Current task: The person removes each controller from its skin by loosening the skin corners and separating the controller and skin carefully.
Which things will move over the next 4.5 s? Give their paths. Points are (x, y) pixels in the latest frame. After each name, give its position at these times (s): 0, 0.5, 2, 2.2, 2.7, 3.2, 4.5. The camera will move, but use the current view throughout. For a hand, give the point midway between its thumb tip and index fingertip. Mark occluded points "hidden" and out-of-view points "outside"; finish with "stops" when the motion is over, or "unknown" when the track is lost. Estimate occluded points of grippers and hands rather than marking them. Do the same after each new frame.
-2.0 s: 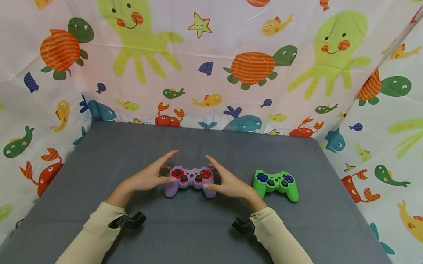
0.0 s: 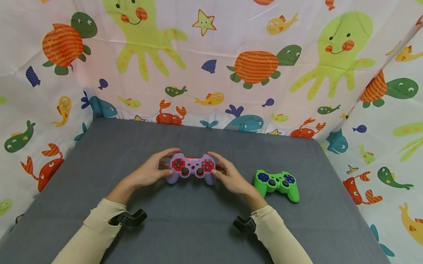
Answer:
red game controller: (192, 164) (192, 163) (194, 173) stops
purple silicone controller skin: (192, 169) (192, 168) (193, 179) (193, 179) (193, 181) stops
left hand: (180, 161) (180, 162) (187, 168) stops
right hand: (211, 162) (211, 161) (209, 170) (208, 170) (209, 172) (209, 172) (208, 175)

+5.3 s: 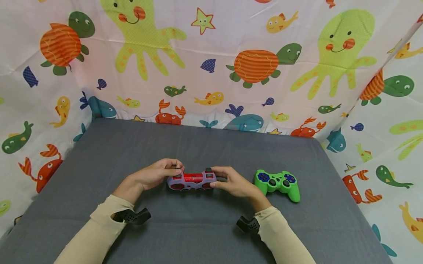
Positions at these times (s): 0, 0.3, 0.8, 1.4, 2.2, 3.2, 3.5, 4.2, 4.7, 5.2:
left hand: (185, 171) (183, 170) (182, 168) (177, 170) (175, 172) (173, 172) (173, 171) (177, 166) stops
right hand: (208, 178) (208, 177) (209, 173) (209, 173) (210, 172) (209, 171) (209, 171) (208, 171) (208, 172) (210, 168)

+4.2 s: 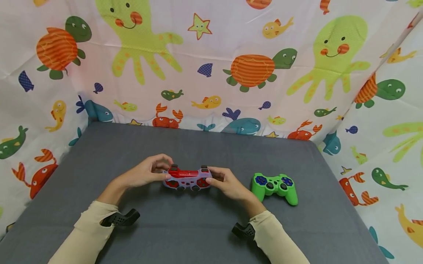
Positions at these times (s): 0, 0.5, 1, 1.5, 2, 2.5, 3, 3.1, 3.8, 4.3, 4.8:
red game controller: (188, 175) (188, 175) (188, 176) (188, 177) (188, 179) (188, 181) (187, 186) (187, 187) (186, 188) (186, 191) (186, 192)
purple silicone controller skin: (188, 181) (188, 181) (188, 181) (188, 183) (188, 185) (188, 187) (187, 192) (187, 193) (186, 195) (184, 198) (185, 199)
left hand: (175, 170) (176, 172) (176, 171) (177, 173) (176, 174) (177, 177) (176, 181) (175, 183) (175, 183) (175, 185) (176, 187)
right hand: (205, 174) (206, 175) (207, 171) (202, 170) (200, 173) (200, 178) (202, 184) (201, 186) (203, 187) (204, 191) (203, 192)

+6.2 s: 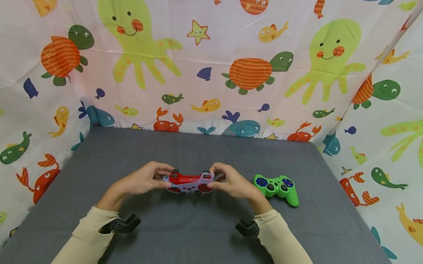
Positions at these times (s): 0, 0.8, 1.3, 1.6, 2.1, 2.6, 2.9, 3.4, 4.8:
purple silicone controller skin: (189, 186) (190, 184) (190, 184) (190, 185) (189, 182) (189, 181) (190, 181) (190, 180) (190, 178)
left hand: (177, 177) (177, 176) (177, 175) (177, 175) (176, 174) (176, 174) (177, 173) (177, 172) (177, 168)

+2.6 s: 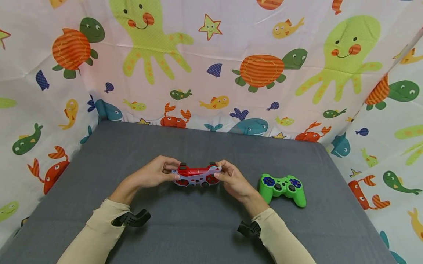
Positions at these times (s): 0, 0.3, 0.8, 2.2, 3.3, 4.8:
purple silicone controller skin: (196, 178) (197, 178) (198, 178) (198, 175) (198, 172) (198, 169)

